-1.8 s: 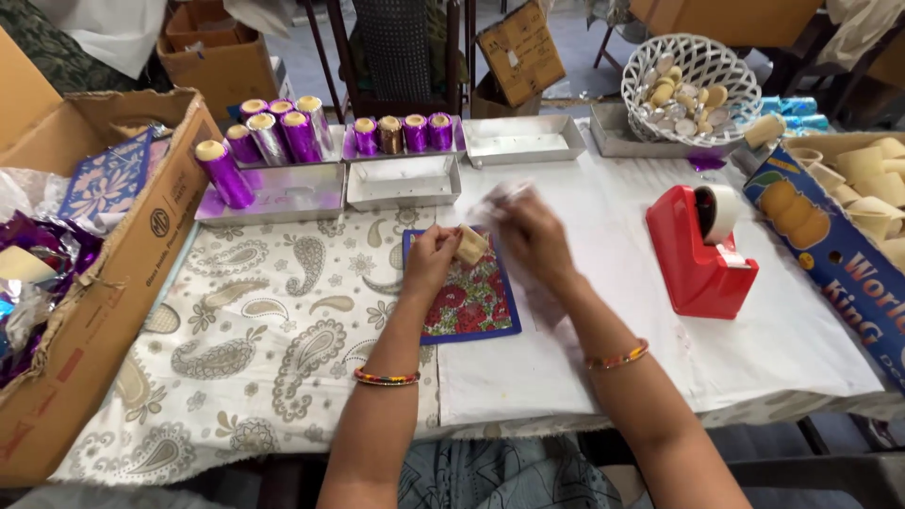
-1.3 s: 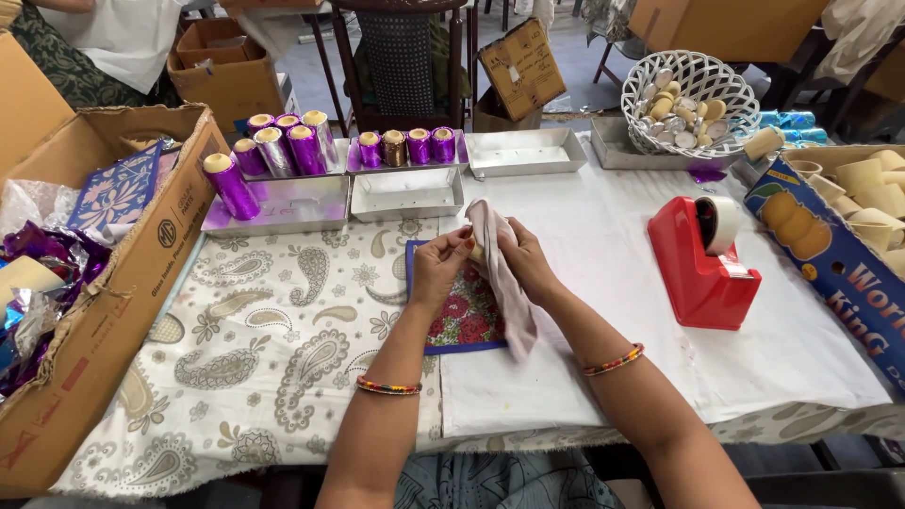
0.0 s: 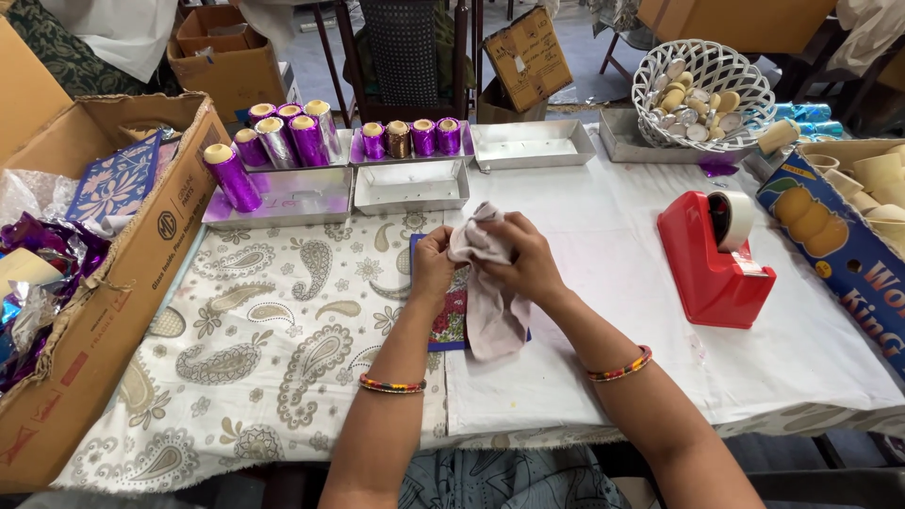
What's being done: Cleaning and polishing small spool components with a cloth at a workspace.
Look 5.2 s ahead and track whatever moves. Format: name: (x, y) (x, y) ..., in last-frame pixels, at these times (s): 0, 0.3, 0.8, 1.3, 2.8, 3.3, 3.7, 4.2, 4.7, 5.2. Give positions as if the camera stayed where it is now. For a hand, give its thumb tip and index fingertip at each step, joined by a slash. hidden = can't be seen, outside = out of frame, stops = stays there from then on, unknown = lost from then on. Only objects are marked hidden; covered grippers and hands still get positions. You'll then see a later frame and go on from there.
small cream spool: hidden hidden hidden hidden (475, 239) (473, 253) (465, 263) (471, 246) (475, 244) (470, 230)
left hand: (469, 239)/(470, 238) (472, 242)/(474, 240) (462, 235)/(470, 241) (466, 240)/(474, 247) (458, 229)/(460, 244) (464, 234)/(463, 234) (384, 223)/(360, 210) (448, 232)/(445, 221) (437, 226)/(435, 230) (467, 233)/(471, 240)
right hand: (481, 266)/(480, 227) (482, 270)/(484, 232) (480, 274)/(484, 238) (481, 266)/(489, 231) (495, 238)/(500, 222) (482, 259)/(484, 232) (471, 276)/(477, 242) (476, 263)/(487, 226) (479, 262)/(489, 224) (480, 252)/(482, 232)

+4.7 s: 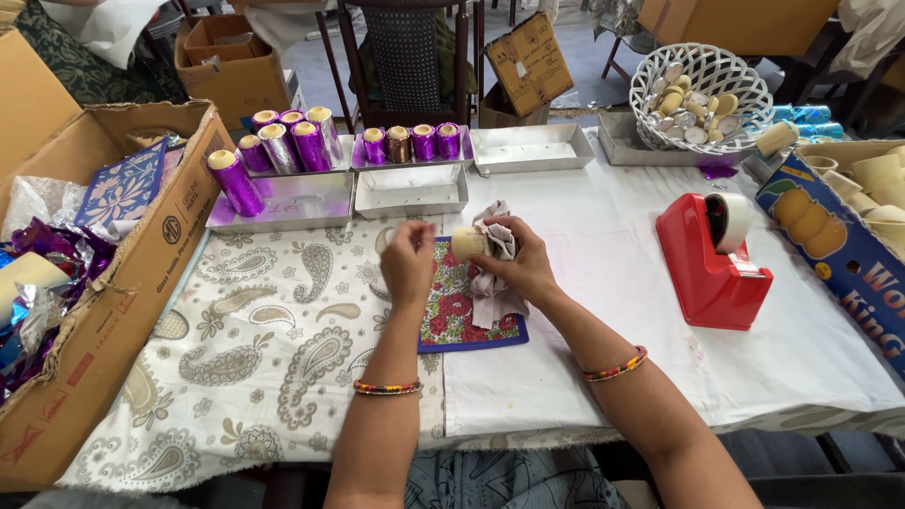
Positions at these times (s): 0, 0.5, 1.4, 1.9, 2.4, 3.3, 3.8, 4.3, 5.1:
left hand: (430, 227)/(429, 231) (460, 234)/(465, 240) (448, 236)/(456, 250) (464, 238)/(464, 248) (477, 248)/(473, 257) (454, 234)/(461, 247) (463, 236)/(465, 244) (445, 230)/(452, 242) (465, 239)/(457, 240)
right hand: (472, 262)/(482, 224) (473, 252)/(476, 232) (481, 267)/(477, 226) (478, 272)/(477, 228) (490, 230)/(500, 195) (469, 266)/(475, 229) (470, 257)/(479, 224) (471, 272)/(461, 231) (482, 245)/(489, 217)

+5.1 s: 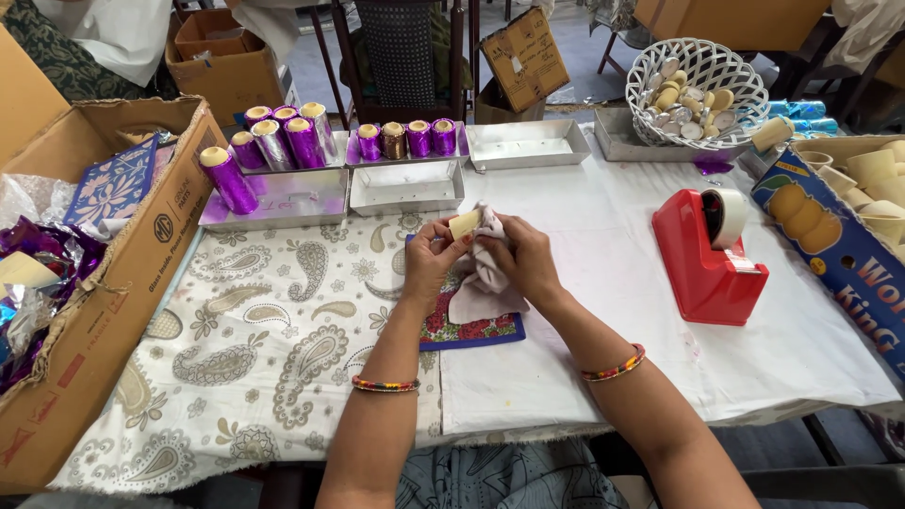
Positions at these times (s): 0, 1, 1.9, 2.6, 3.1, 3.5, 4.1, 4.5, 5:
small cream spool: (464, 225) (460, 221) (464, 218) (487, 237) (481, 231) (475, 225) (477, 226) (473, 227) (469, 228)
pale pink cleaning cloth: (485, 269) (487, 275) (490, 271) (504, 258) (483, 255) (492, 266) (496, 267) (490, 260) (490, 262)
left hand: (466, 236)/(458, 237) (455, 228)/(449, 233) (460, 230)/(452, 233) (484, 250)/(476, 246) (460, 230)/(465, 237) (469, 231)/(473, 238) (475, 234)/(478, 233) (468, 232)/(473, 234) (467, 232)/(468, 235)
right hand: (483, 241)/(490, 213) (490, 244)/(492, 229) (495, 241)/(494, 224) (539, 201)/(526, 188) (475, 268)/(464, 239) (477, 252)/(484, 221) (483, 242)/(484, 219) (473, 261)/(476, 218) (472, 262)/(477, 225)

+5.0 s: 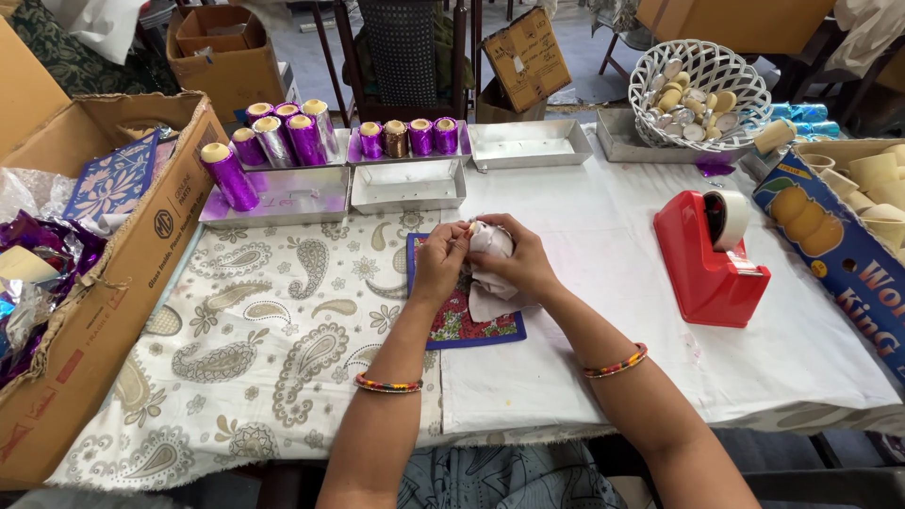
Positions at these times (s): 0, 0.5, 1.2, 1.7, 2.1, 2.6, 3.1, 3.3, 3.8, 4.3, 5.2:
pale pink cleaning cloth: (491, 262) (490, 263) (497, 262) (481, 240) (492, 254) (485, 254) (499, 265) (490, 257) (481, 245) (495, 266) (496, 267)
right hand: (473, 261)/(478, 224) (471, 262)/(481, 226) (478, 249)/(485, 213) (480, 265)/(465, 241) (472, 263)/(476, 219) (480, 267)/(470, 220) (479, 257)/(476, 224) (472, 262)/(480, 224) (482, 274)/(462, 221) (474, 267)/(477, 229) (478, 250)/(476, 230)

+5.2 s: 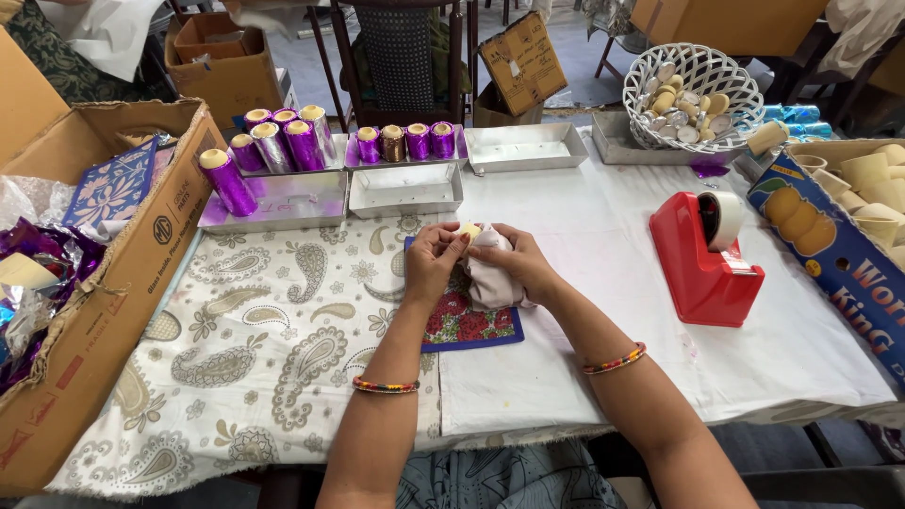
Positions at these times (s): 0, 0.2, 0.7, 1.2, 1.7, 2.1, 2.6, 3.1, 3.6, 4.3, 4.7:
pale pink cleaning cloth: (492, 270) (486, 262) (481, 260) (487, 269) (481, 260) (493, 274) (477, 242) (489, 272) (479, 247) (482, 260) (485, 271)
left hand: (464, 235)/(463, 243) (454, 229)/(454, 235) (466, 239)/(468, 246) (458, 234)/(457, 244) (464, 237)/(461, 243) (468, 236)/(465, 243) (458, 238)/(458, 243) (466, 235)/(463, 240) (460, 237)/(459, 244) (441, 228)/(448, 236) (452, 228)/(454, 229)
right hand: (474, 253)/(472, 233) (467, 266)/(476, 223) (470, 276)/(468, 221) (469, 266)/(479, 231) (469, 278)/(467, 222) (473, 253)/(472, 240) (472, 279)/(459, 231) (471, 254)/(472, 232) (473, 279)/(463, 225) (468, 277)/(466, 222) (466, 273)/(472, 209)

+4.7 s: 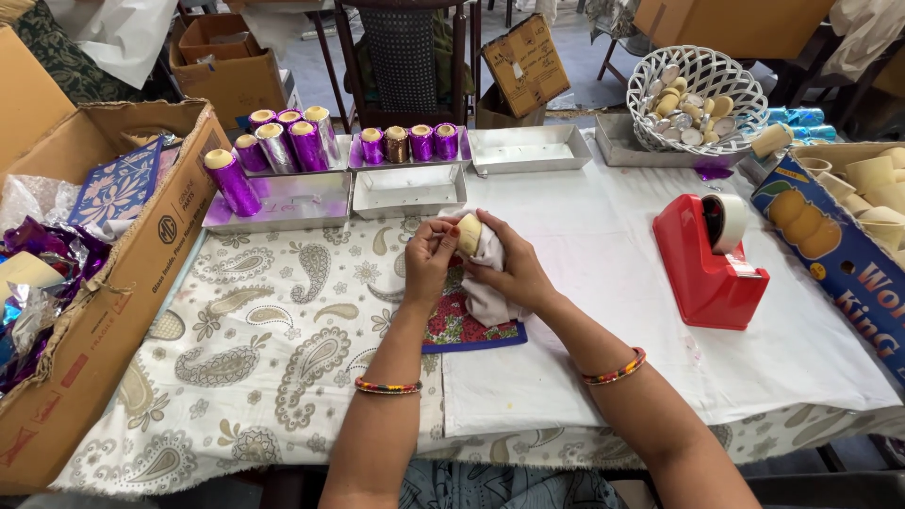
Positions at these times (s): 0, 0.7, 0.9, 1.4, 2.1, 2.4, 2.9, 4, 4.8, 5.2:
pale pink cleaning cloth: (488, 271) (492, 277) (495, 277) (493, 279) (496, 279) (493, 266) (507, 265) (488, 280) (493, 276) (492, 272)
left hand: (455, 228)/(457, 229) (466, 234)/(463, 233) (470, 238)/(469, 237) (471, 239)/(470, 243) (466, 236)/(465, 242) (468, 237)/(454, 242) (482, 253)/(457, 226) (476, 251)/(469, 251) (470, 248)/(465, 251) (469, 241)/(471, 248)
right hand: (469, 273)/(476, 209) (471, 267)/(478, 212) (479, 248)/(478, 222) (482, 244)/(484, 228) (474, 261)/(478, 221) (483, 247)/(492, 205) (519, 217)/(505, 223) (488, 240)/(490, 228) (473, 268)/(480, 225) (472, 269)/(479, 226)

